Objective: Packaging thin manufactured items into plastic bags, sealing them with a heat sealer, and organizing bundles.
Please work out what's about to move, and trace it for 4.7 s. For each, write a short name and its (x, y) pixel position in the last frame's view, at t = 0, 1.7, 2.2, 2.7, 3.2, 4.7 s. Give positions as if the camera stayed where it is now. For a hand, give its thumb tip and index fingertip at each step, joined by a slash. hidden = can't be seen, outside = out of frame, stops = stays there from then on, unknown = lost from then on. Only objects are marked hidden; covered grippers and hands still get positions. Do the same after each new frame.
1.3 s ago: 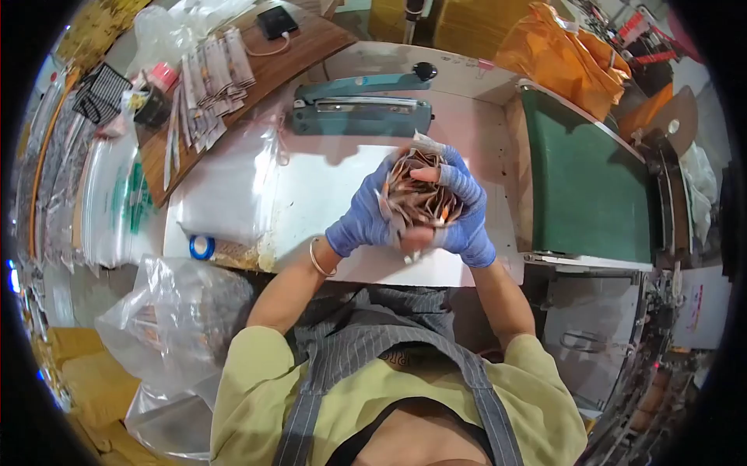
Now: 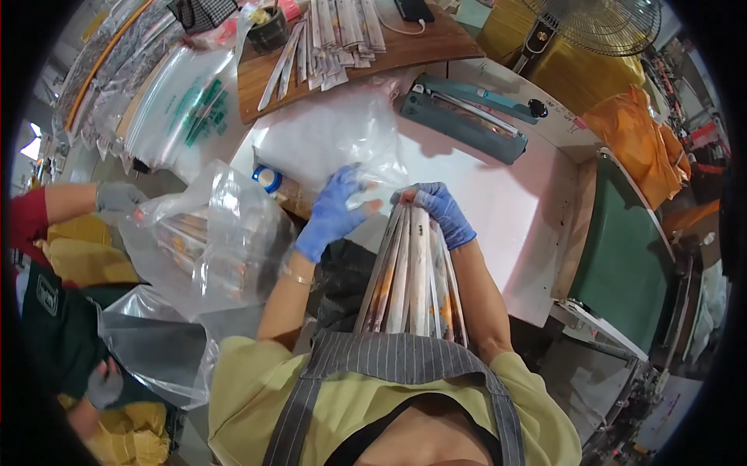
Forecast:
bundle of long thin paper packets: (412, 274) (501, 198) (511, 168) (475, 173) (450, 175) (423, 182)
small clear plastic bag: (364, 146) (505, 192) (517, 160) (479, 163) (451, 168) (425, 178)
teal heat sealer with lever: (467, 116) (467, 116) (467, 116) (457, 88) (464, 115) (442, 118)
large translucent plastic sack: (160, 347) (160, 347) (160, 347) (160, 347) (160, 347) (231, 284)
left hand: (357, 188)/(360, 175) (444, 80)/(446, 81) (503, 208)/(503, 154) (486, 133)/(481, 137) (429, 163)/(429, 171) (164, 277)/(148, 273)
right hand: (415, 199)/(404, 205) (569, 176)/(572, 172) (558, 89)/(565, 85) (515, 41)/(515, 42) (531, 117)/(530, 116) (302, 280)/(300, 275)

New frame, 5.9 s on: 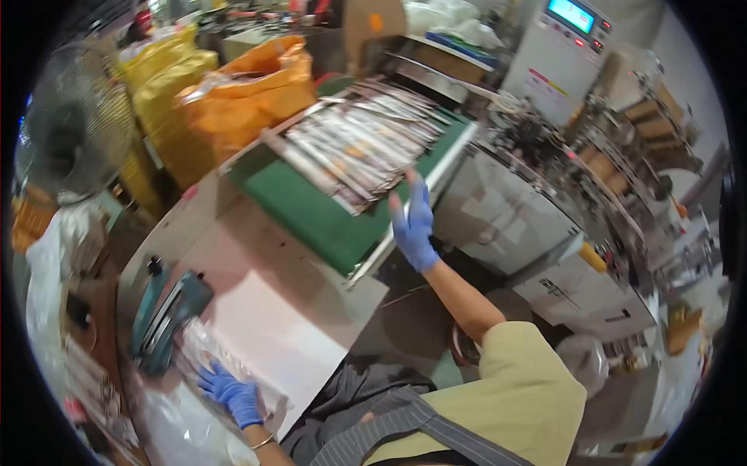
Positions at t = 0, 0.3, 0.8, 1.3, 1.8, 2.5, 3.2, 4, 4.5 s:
bundle of long thin paper packets: (362, 140) (362, 140) (362, 140) (362, 140) (362, 140) (344, 145) (287, 224) (205, 193) (254, 431)
left hand: (258, 376)/(211, 354) (252, 298)/(230, 291) (259, 269)/(248, 260) (250, 265)/(240, 250) (245, 246)/(236, 242) (285, 248)/(269, 233) (270, 213)/(236, 237) (256, 270)/(257, 236) (274, 346)/(284, 330)
right hand: (391, 203)/(403, 184) (402, 172)/(422, 158) (412, 164)/(430, 153) (411, 157)/(431, 148) (411, 154)/(421, 149) (412, 103)/(423, 99) (279, 196)/(297, 189) (302, 282)/(277, 194) (260, 324)/(248, 329)

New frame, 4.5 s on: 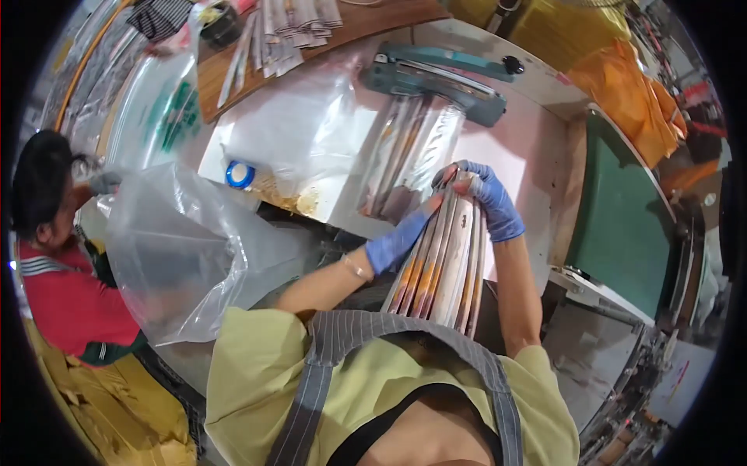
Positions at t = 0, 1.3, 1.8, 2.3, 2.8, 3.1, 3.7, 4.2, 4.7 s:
bundle of long thin paper packets: (409, 157) (409, 157) (409, 157) (409, 157) (409, 157) (409, 157) (409, 157) (409, 157) (408, 190)
small clear plastic bag: (410, 154) (410, 154) (410, 154) (410, 154) (410, 154) (410, 154) (410, 154) (410, 154) (409, 187)
teal heat sealer with lever: (438, 82) (438, 82) (438, 82) (438, 82) (438, 82) (438, 82) (438, 82) (423, 64) (433, 82)
bundle of long thin paper packets: (441, 256) (351, 238) (339, 282) (412, 275) (521, 263) (595, 228) (554, 141) (484, 132) (444, 146)
small clear plastic bag: (298, 128) (328, 128) (331, 123) (419, 116) (486, 230) (551, 182) (521, 160) (475, 164) (401, 162)
left hand: (444, 204)/(457, 206) (316, 155)/(312, 151) (337, 163)/(339, 131) (425, 202)/(442, 209) (458, 218)/(478, 196) (526, 95)/(529, 88) (507, 210)/(532, 164) (470, 137)/(467, 138) (391, 120)/(402, 123)
right hand: (466, 185)/(450, 173) (375, 161)/(371, 166) (388, 172)/(378, 174) (463, 179)/(471, 148) (516, 280)/(521, 269) (608, 205)/(612, 202) (537, 134)/(545, 133) (485, 16)/(485, 21) (497, 83)/(497, 78)

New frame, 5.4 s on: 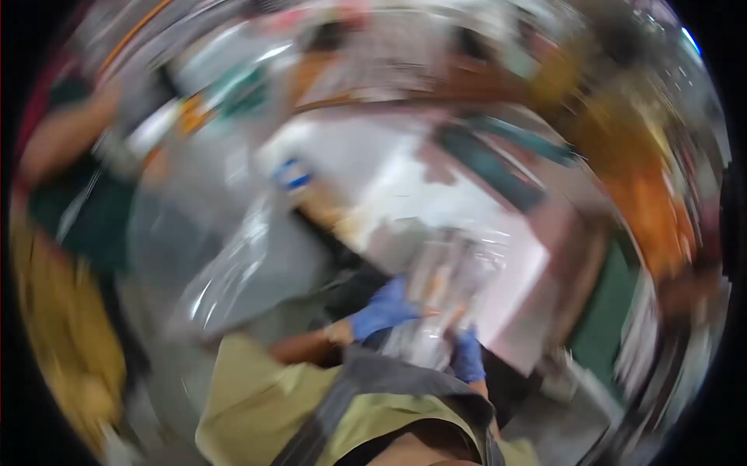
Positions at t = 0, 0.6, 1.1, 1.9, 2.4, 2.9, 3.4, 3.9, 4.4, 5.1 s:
bundle of long thin paper packets: (426, 297) (169, 196) (267, 265) hidden hidden hidden hidden hidden hidden hidden
small clear plastic bag: (426, 294) (166, 194) (268, 265) hidden hidden hidden hidden hidden hidden hidden
large translucent plastic sack: (216, 239) (218, 292) (210, 263) (204, 271) stops
bundle of long thin paper packets: (453, 297) (155, 192) (253, 259) hidden hidden hidden hidden hidden hidden hidden
small clear plastic bag: (455, 291) (154, 187) (253, 259) hidden hidden hidden hidden hidden hidden hidden
bundle of long thin paper packets: (638, 338) (638, 338) (638, 338) (638, 338) (638, 338) (638, 338) (638, 338) (638, 338) (562, 296) (527, 272)
small clear plastic bag: hidden hidden (265, 178) (341, 157) (368, 157) (386, 160) stops
left hand: (429, 311)/(419, 274) (145, 249)/(142, 219) (161, 263)/(144, 224) (351, 164)/(345, 161) (381, 164)/(378, 151) (366, 164)/(380, 142) (491, 243)/(503, 237) (527, 250)/(531, 230) (515, 264)/(520, 255) (564, 252)/(536, 221)
right hand: (447, 323)/(450, 311) (176, 265)/(197, 196) (279, 297)/(269, 272) (395, 263)/(399, 253) (415, 182)/(414, 185) (438, 143)/(464, 123) unknown

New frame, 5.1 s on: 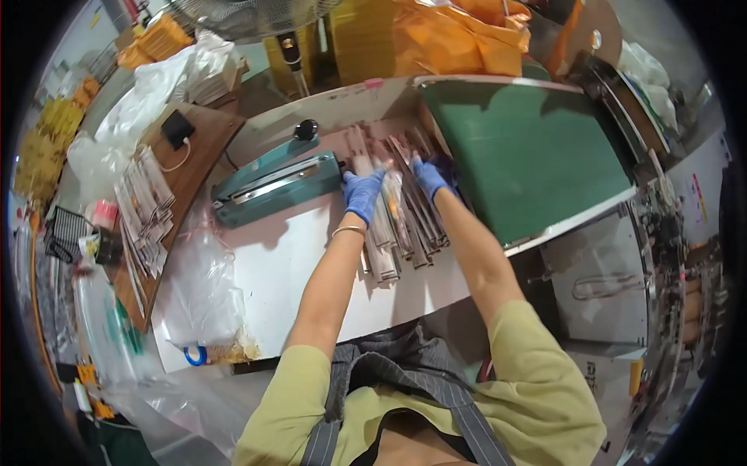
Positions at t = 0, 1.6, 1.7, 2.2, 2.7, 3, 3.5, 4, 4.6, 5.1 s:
teal heat sealer with lever: (277, 183) (277, 183) (277, 183) (277, 183) (277, 183) (277, 183) (277, 183) (253, 198) stops
bundle of long thin paper packets: (394, 207) (323, 352) (345, 327) (368, 297) (367, 331) (289, 253) (284, 276) (342, 256) (275, 271) (265, 277)
small clear plastic bag: (204, 280) (210, 319) (223, 308) (284, 250) (358, 333) (292, 274) (275, 276) (336, 248) (273, 266) (264, 272)
left hand: (393, 166)/(350, 172) (215, 341)/(201, 332) (270, 341)/(255, 323) (309, 297)/(321, 291) (343, 378)/(343, 373) (238, 264)/(240, 244) (251, 233)/(254, 232) (317, 215)/(308, 207) (187, 316)/(184, 310) (195, 322)/(191, 322)
right hand: (416, 154)/(432, 155) (251, 340)/(247, 339) (259, 321)/(252, 315) (312, 244)/(302, 238) (408, 302)/(393, 300) (352, 267)/(349, 260) (304, 241)/(290, 218) (269, 133)/(273, 127) (295, 152)/(292, 151) (272, 234)/(273, 197)

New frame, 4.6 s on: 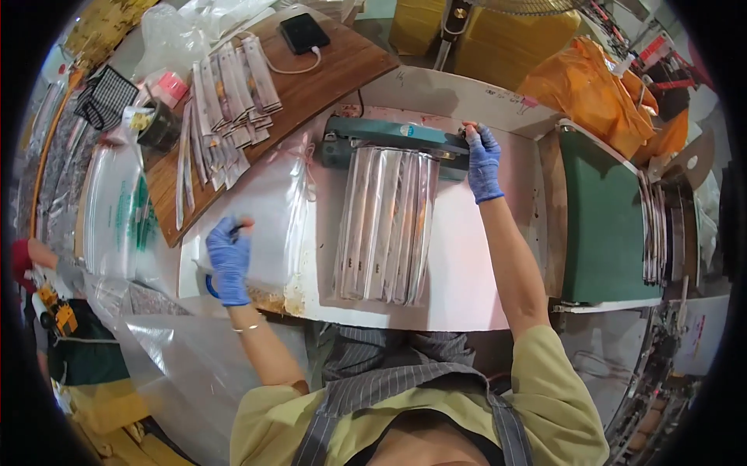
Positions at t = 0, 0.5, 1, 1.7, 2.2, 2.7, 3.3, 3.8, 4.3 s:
bundle of long thin paper packets: (385, 227) (380, 232) (333, 304) stops
small clear plastic bag: (386, 221) (381, 226) (334, 300) stops
small clear plastic bag: (266, 216) (269, 218) (298, 224) (284, 220) (286, 219) (281, 218) (296, 206) (315, 206) (315, 206)
left hand: (255, 226)/(256, 218) (258, 234)/(252, 232) (289, 216)/(292, 217) (326, 223)/(328, 221) (329, 228)/(322, 227) (281, 230)/(276, 233) (319, 229)/(316, 190) (408, 220)/(386, 181) (423, 176)/(400, 154)
right hand: (469, 128)/(466, 124) (405, 191)/(428, 157) (360, 221)/(355, 212) (337, 219)/(333, 223) (353, 220)/(348, 228) (343, 215)/(343, 205) (339, 215)/(350, 177) (455, 266)/(459, 260) (581, 276)/(591, 262)

